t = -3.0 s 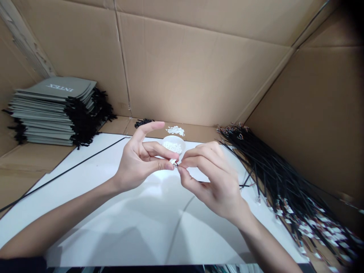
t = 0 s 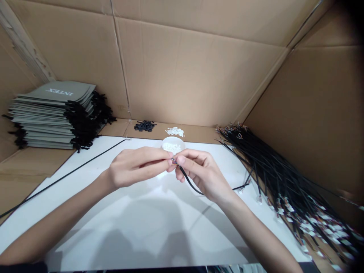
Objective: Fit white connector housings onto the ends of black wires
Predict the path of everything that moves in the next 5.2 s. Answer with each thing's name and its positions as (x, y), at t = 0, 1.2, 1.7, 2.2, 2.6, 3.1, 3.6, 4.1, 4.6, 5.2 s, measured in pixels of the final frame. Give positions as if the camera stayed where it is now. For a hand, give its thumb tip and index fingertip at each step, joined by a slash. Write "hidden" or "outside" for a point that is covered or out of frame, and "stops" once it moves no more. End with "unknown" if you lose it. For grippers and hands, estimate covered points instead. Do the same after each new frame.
black cable: (237, 188) (218, 194) (213, 194) (221, 192) (237, 183) (198, 180) (252, 189) (248, 191) (246, 190) (243, 189)
white connector housing: (172, 160) (171, 167) (176, 167) (175, 173) (172, 166) (172, 175) (172, 167) (170, 163) (171, 171) (170, 164)
left hand: (163, 164)/(176, 164) (175, 172)/(180, 171) (173, 169)/(183, 170) (170, 174)/(185, 150) (167, 166)/(179, 153) (168, 172)/(179, 173) (173, 171)/(169, 155) (173, 168)/(170, 145) (169, 168)/(174, 166) (167, 173)/(166, 186)
right hand: (176, 161)/(173, 166) (177, 168)/(179, 173) (178, 165)/(178, 168) (176, 172)/(176, 173) (176, 165)/(177, 168) (175, 176)/(177, 175) (177, 169)/(181, 174) (178, 168)/(181, 172) (174, 175)/(176, 175) (175, 169)/(177, 172)

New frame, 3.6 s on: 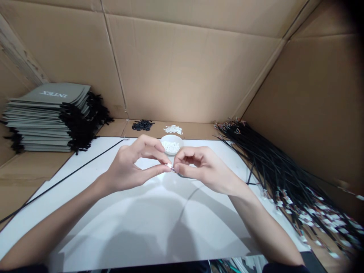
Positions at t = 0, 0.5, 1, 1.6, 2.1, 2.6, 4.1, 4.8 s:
black cable: (249, 184) (245, 185) (243, 185) (241, 184) (238, 186) (243, 187) (238, 188) (234, 182)
white connector housing: (169, 165) (167, 161) (168, 169) (167, 163) (166, 157) (169, 156) (168, 166) (165, 165)
left hand: (170, 169)/(166, 153) (171, 166)/(167, 143) (167, 166)/(171, 164) (164, 172)/(164, 184) (170, 160)/(158, 149) (174, 160)/(159, 146) (171, 164)/(160, 154) (169, 164)/(156, 150)
right hand: (174, 167)/(179, 172) (175, 166)/(179, 169) (172, 173)/(174, 173) (173, 167)/(175, 170) (176, 165)/(177, 169) (178, 159)/(183, 164) (178, 169)/(175, 177) (172, 164)/(172, 169)

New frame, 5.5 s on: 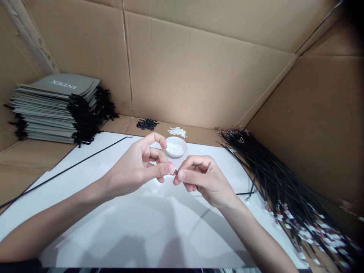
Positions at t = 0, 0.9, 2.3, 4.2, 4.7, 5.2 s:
white connector housing: (173, 172) (178, 161) hidden hidden hidden hidden
black cable: (64, 171) (64, 171) (64, 171) (144, 151) hidden hidden
left hand: (176, 173)/(165, 151) (177, 156)/(171, 144) (158, 139)/(163, 132) (129, 165)/(139, 156) (95, 166)/(89, 164) (138, 139)/(143, 137)
right hand: (176, 175)/(180, 178) (181, 163)/(182, 169) outside (202, 128)/(197, 134) unknown

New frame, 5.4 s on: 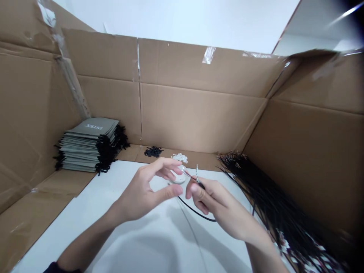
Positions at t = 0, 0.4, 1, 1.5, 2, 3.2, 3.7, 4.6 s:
black cable: hidden (201, 185) (191, 180) (204, 182) (209, 186) (190, 175) (195, 186) hidden
left hand: (182, 186)/(181, 165) (191, 181)/(187, 170) (190, 183)/(189, 184) (186, 176)/(191, 175) (183, 177)/(189, 166) (183, 174)/(185, 168) (184, 178)/(189, 183) (208, 175)/(215, 183)
right hand: (191, 182)/(192, 201) (187, 189)/(185, 208) (183, 194)/(183, 211) (196, 180)/(189, 192) (197, 182)/(188, 191) (188, 185)/(182, 179) (194, 182)/(184, 197) (217, 177)/(214, 181)

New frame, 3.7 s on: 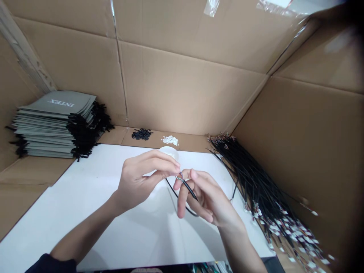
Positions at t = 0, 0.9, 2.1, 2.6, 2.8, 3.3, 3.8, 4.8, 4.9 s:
black cable: (192, 213) (213, 238) (208, 228) (205, 222) (205, 220) (206, 208) (199, 196) (191, 202) (190, 202)
white connector housing: hidden hidden hidden hidden hidden (171, 143) (175, 151) hidden hidden
left hand: (173, 168)/(179, 176) (204, 168)/(213, 179) (167, 151)/(167, 151) unknown
right hand: (185, 172)/(172, 189) (217, 172)/(211, 174) (184, 144)/(182, 155) (193, 145)/(194, 157) (196, 143)/(197, 157) (202, 142)/(201, 156) (187, 148)/(188, 161) (193, 149)/(184, 170) (192, 152)/(185, 172)

